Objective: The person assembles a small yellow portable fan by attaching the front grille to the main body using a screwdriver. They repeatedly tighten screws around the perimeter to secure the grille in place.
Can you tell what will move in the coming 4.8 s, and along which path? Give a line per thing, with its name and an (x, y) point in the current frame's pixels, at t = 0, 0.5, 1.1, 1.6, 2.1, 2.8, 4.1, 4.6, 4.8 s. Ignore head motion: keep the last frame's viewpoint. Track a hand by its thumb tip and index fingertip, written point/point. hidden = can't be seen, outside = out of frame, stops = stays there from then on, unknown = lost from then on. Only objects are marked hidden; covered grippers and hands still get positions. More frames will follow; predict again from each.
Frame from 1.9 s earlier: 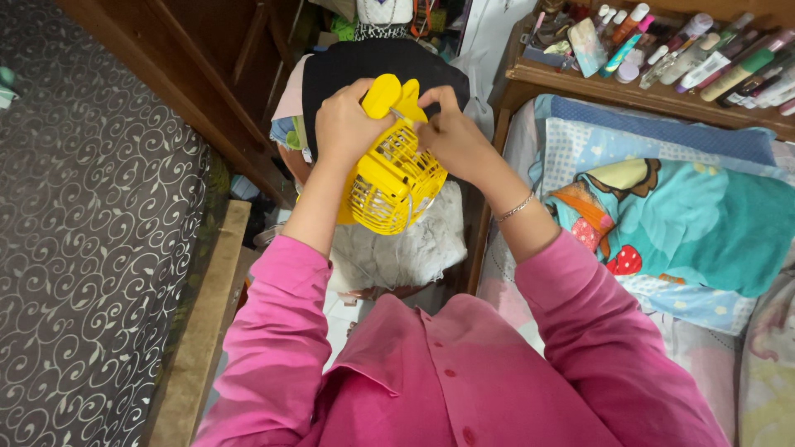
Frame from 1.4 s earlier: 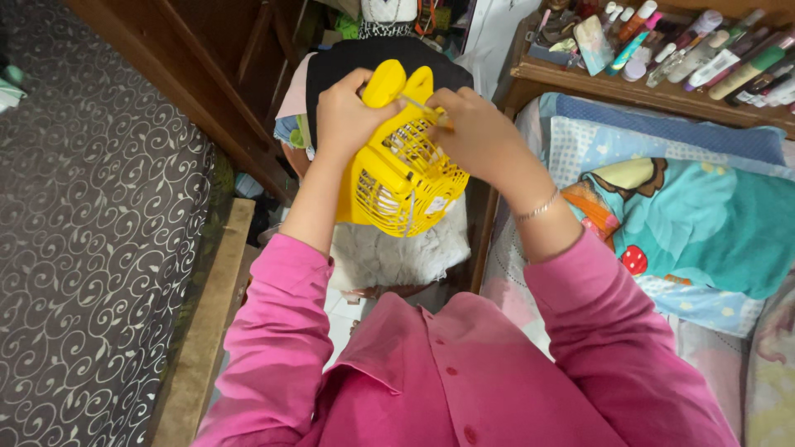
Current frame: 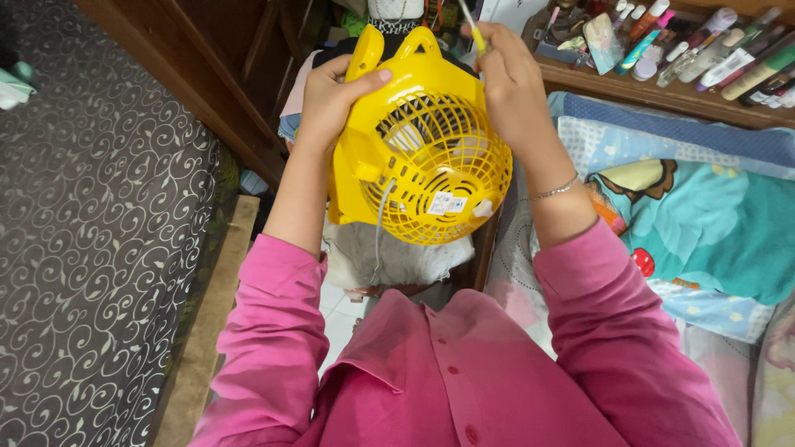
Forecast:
yellow fan body with white blades: (429, 159) (427, 164) (422, 169) (410, 169) (390, 167) stops
yellow front fan grille: (350, 124) (351, 123) (355, 130) (358, 138) (358, 137) (356, 139) (355, 146) stops
yellow-handled screwdriver: (478, 40) (473, 102) (430, 95) (431, 129) (444, 139) (440, 140) (440, 142) (443, 142) (419, 115)
left hand: (384, 76)/(381, 68) (393, 82)/(388, 74) (402, 85)/(392, 76) (400, 93)/(392, 66) (402, 91)/(386, 79) (399, 97)/(380, 83) (393, 99)/(372, 92) stops
right hand: (479, 61)/(473, 41) (471, 86)/(467, 3) (438, 107)/(434, 78) (427, 120)/(407, 94) (428, 109)/(405, 120) (428, 115)/(399, 112) (426, 120)/(406, 106) (428, 114)/(409, 121) (422, 119)/(414, 109)

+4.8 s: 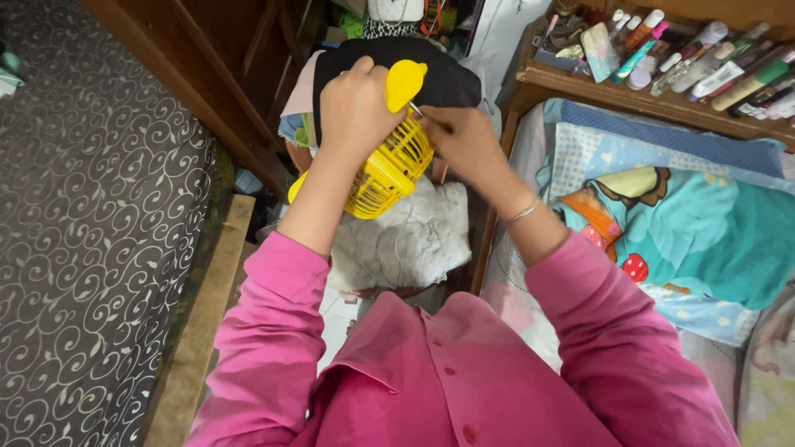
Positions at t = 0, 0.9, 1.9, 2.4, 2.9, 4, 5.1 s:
yellow fan body with white blades: (390, 171) (387, 169) (411, 189) (415, 186) (414, 179) (415, 187) (431, 203)
yellow front fan grille: (360, 147) (363, 148) (392, 228) (392, 235) (388, 227) (362, 207) (385, 192)
yellow-handled screwdriver: (425, 118) (420, 117) (442, 214) (429, 216) (421, 205) (462, 232) (468, 259)
left hand: (398, 103)/(382, 90) (398, 108)/(384, 93) (412, 209)/(396, 188) (408, 218)/(400, 209) (381, 210)/(379, 208) (357, 207)/(347, 194) (341, 201)/(341, 194)
right hand: (428, 122)/(419, 112) (431, 135)/(425, 119) (422, 190)/(417, 178) (413, 207)/(407, 204) (410, 205)/(410, 196) (457, 223)/(456, 221) (463, 232)/(468, 235)

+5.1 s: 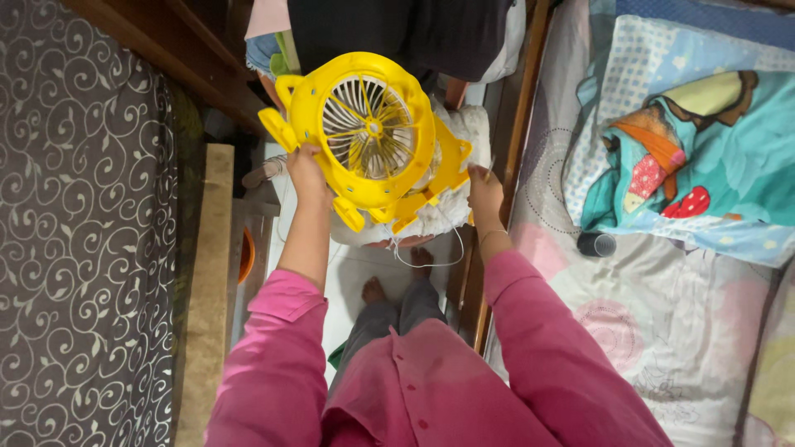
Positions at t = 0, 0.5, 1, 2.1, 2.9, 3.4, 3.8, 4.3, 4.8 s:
yellow fan body with white blades: (429, 174) (403, 196) (403, 196) (403, 196) (403, 196) (403, 196) (403, 196) (403, 196) (449, 120)
yellow front fan grille: (370, 128) (389, 136) (394, 130) (365, 146) (451, 153) (588, 205) (617, 248) (598, 254) (579, 259)
yellow-handled screwdriver: (477, 199) (464, 188) (459, 193) (439, 209) (508, 225) (645, 265) (692, 286) (607, 237) (527, 190)
left hand: (315, 148)/(313, 136) (329, 157)/(333, 142) (376, 160)/(375, 122) (331, 159)/(334, 146) (399, 155)/(400, 152) (487, 166)/(458, 143) (538, 201)/(519, 208) (526, 232)/(518, 244) (457, 172)/(456, 174)
right hand: (471, 167)/(477, 168) (456, 146)/(452, 152) (471, 127)/(448, 133) (440, 150)/(440, 157) (508, 169)/(507, 172) (603, 215)/(598, 222) (628, 246)/(623, 248) (616, 246)/(617, 238) (503, 184)/(507, 172)

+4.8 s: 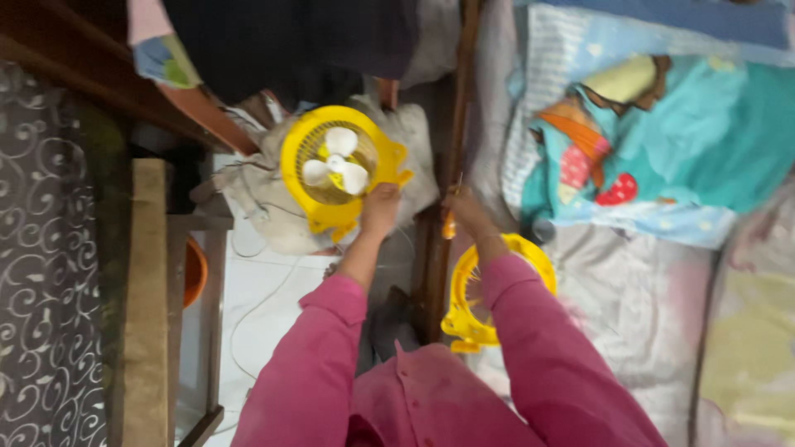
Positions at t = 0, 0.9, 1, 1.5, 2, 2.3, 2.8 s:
yellow fan body with white blades: (338, 165) (213, 141) (201, 144) outside (125, 443) (242, 391) (248, 221)
yellow-handled screwdriver: (451, 217) (367, 166) (371, 164) (393, 272) stops
left hand: (397, 189)/(397, 190) (308, 157)/(300, 158) (302, 148)/(287, 156) (271, 64)/(275, 64) (283, 43)/(275, 29) (306, 34)/(291, 16) outside
right hand: (443, 199)/(448, 185) (404, 153)/(407, 157) (406, 145)/(409, 152) (450, 87)/(438, 96) (458, 91)/(457, 92) (445, 65)/(442, 63) (413, 11)/outside

